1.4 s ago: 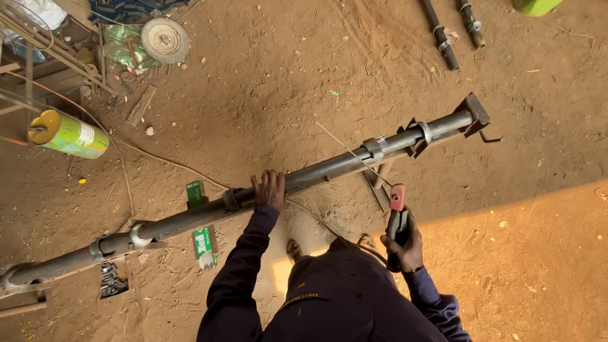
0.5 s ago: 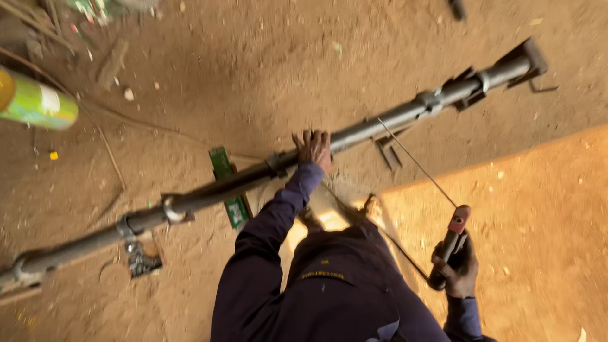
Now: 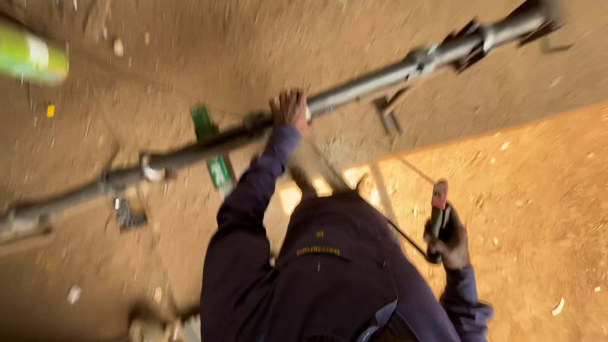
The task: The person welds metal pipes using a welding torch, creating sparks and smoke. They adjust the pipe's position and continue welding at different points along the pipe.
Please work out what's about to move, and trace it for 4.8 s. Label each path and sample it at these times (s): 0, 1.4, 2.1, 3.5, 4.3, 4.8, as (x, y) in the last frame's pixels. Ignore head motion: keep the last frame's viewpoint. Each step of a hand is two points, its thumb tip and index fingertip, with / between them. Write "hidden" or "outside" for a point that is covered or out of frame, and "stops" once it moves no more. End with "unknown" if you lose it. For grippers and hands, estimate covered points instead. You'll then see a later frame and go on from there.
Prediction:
red and black welding electrode holder: (438, 217) (400, 208) (401, 206) (399, 206) stops
long steel pipe with collars: (261, 124) (241, 137) (241, 135) (237, 131) stops
left hand: (310, 125)/(303, 91) (296, 133)/(285, 102) (288, 135)/(282, 102) (290, 129)/(283, 94) stops
right hand: (425, 238)/(438, 205) (388, 229)/(406, 194) (386, 229)/(405, 192) (385, 232)/(407, 193) stops

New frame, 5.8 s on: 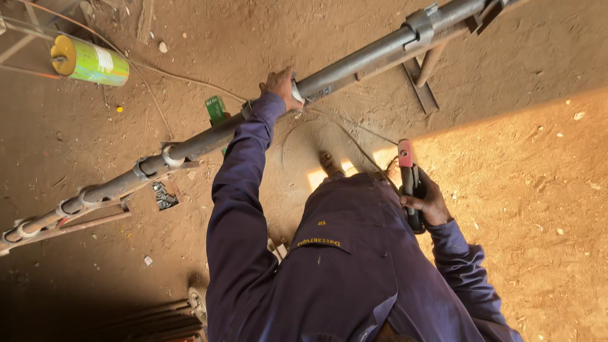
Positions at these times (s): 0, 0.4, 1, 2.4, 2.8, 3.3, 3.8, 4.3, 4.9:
red and black welding electrode holder: (409, 178) (409, 173) (399, 164) (409, 152) (409, 150) (412, 149) (420, 154) (411, 192) (403, 192)
right hand: (400, 201)/(404, 177) (396, 200)/(421, 159) (385, 191)/(415, 148) (395, 184)/(426, 136) (396, 181)/(426, 133) (398, 182)/(427, 133) (405, 180)/(427, 146) (393, 216)/(424, 176) (389, 220)/(417, 174)

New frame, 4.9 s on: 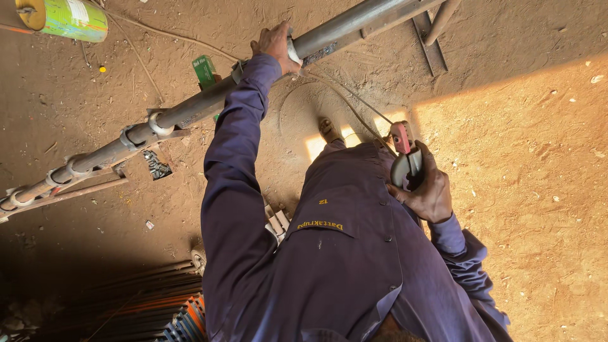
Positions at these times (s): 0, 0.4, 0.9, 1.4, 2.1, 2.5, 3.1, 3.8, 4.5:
red and black welding electrode holder: (406, 160) (404, 160) (401, 158) (400, 154) (399, 147) (406, 144) (473, 152) (479, 64) outside
left hand: (299, 70)/(288, 28) (298, 71)/(291, 30) (296, 67)/(290, 32) (298, 59)/(289, 30) (302, 58)/(290, 22) (305, 62)/(292, 19) (301, 70)/(288, 31) (357, 93)/(363, 69) (241, 99)/(233, 94)
right hand: (390, 188)/(422, 141) (388, 188)/(419, 141) (386, 185)/(418, 138) (385, 180)/(415, 134) (385, 177)/(413, 131) (392, 175)/(422, 134) (449, 182)/(485, 134) (465, 113)/(501, 22) outside

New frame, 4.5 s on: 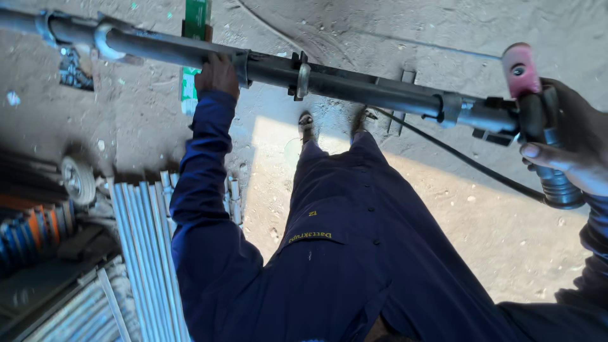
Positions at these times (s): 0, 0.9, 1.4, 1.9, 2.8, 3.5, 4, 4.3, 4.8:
red and black welding electrode holder: (535, 119) (491, 72) (486, 73) (480, 74) (481, 79) (475, 79) (473, 78) (473, 78) (476, 83)
long steel pipe with collars: (237, 65) (225, 73) stops
left hand: (228, 70)/(222, 59) (210, 59)/(207, 64) (208, 61)/(207, 66) (207, 59)/(206, 65) (207, 54)/(205, 61) (206, 55)/(206, 58) (199, 56)/(201, 59) (205, 58)/(204, 59) (198, 55)/(199, 57)
right hand: (514, 151)/(535, 100) (484, 90)/(482, 52) (483, 93)/(477, 57) (479, 96)/(473, 58) (480, 112)/(475, 67) (475, 108)/(469, 71) (475, 104)/(466, 68) (474, 102)/(468, 70) (478, 113)/(473, 69)

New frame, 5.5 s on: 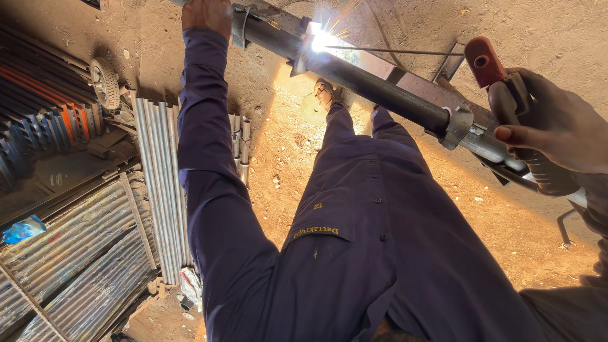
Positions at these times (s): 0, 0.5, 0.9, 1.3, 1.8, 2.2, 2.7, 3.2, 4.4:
red and black welding electrode holder: (506, 105) (503, 104) (498, 118) (401, 202) (325, 212) (313, 213) (311, 209) stops
long steel pipe with collars: (237, 25) (238, 25) (239, 24) (246, 15) (251, 15) stops
left hand: outside/(222, 2) outside (226, 3)/(222, 7) (238, 5)/outside outside outside outside outside outside
right hand: (492, 138)/(506, 92) (489, 136)/(500, 94) (472, 154)/(508, 88) (366, 216)/(419, 185) (300, 214)/(348, 208) (288, 216)/(334, 210) (285, 212)/(332, 206) stops

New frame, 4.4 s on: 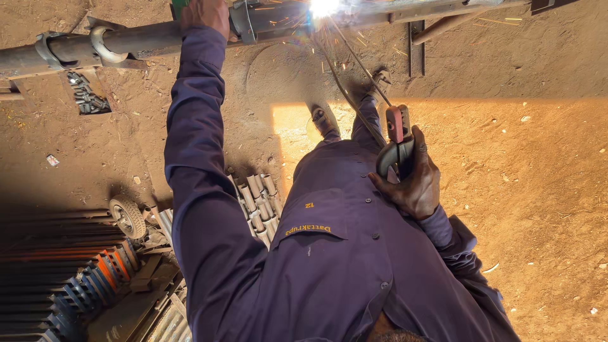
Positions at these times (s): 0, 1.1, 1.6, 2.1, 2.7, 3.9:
red and black welding electrode holder: (398, 148) (415, 138) (425, 139) (429, 78) (386, 48) (343, 128)
long steel pipe with collars: (242, 21) hidden hidden (187, 37) (179, 34) (179, 34)
right hand: (372, 175)/(419, 125) (388, 161)/(436, 117) (393, 172)/(436, 115) (409, 116)/(450, 52) (373, 75)/(401, 33) (314, 152)/(361, 127)

